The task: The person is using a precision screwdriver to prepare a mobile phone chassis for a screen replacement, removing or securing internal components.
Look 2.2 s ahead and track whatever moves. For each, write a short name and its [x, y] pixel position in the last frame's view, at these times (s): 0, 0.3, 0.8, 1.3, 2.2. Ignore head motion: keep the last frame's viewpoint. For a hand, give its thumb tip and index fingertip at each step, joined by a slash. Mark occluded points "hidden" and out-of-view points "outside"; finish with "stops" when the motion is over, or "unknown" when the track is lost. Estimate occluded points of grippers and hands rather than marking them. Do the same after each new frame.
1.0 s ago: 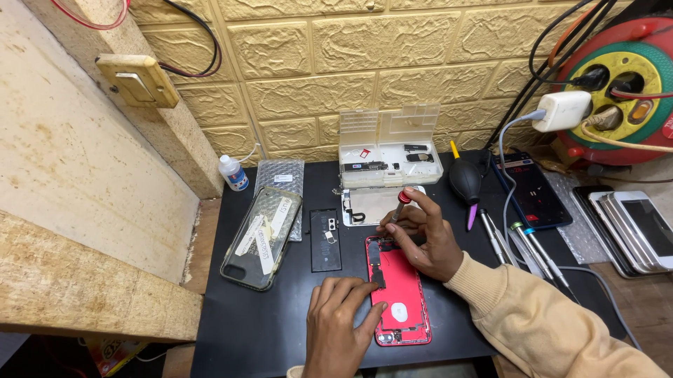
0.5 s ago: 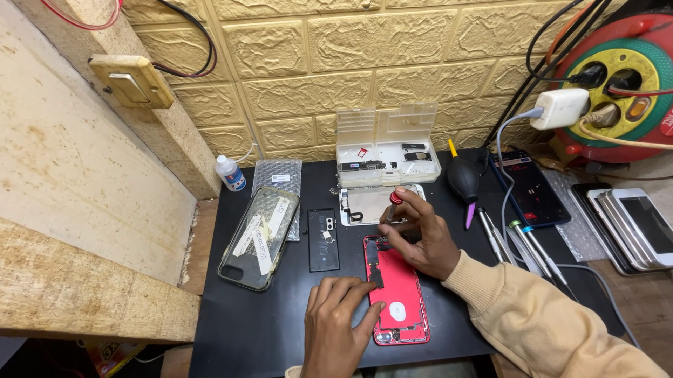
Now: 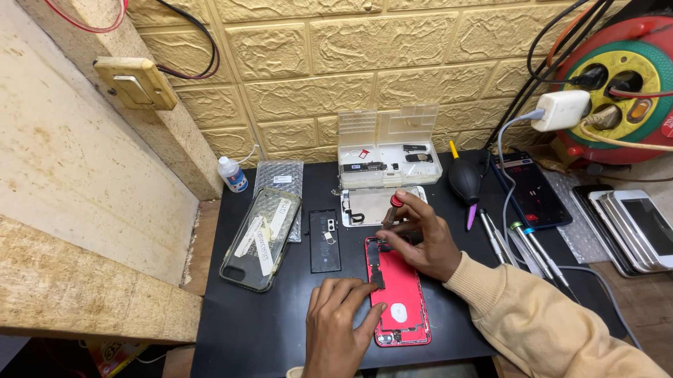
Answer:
red-capped precision screwdriver: [392, 212] [396, 208] [399, 205] [401, 204] [434, 257]
right hand: [381, 237]/[398, 195] [387, 229]/[402, 190] [390, 226]/[404, 187] [387, 227]/[406, 185] [416, 278]/[444, 278]

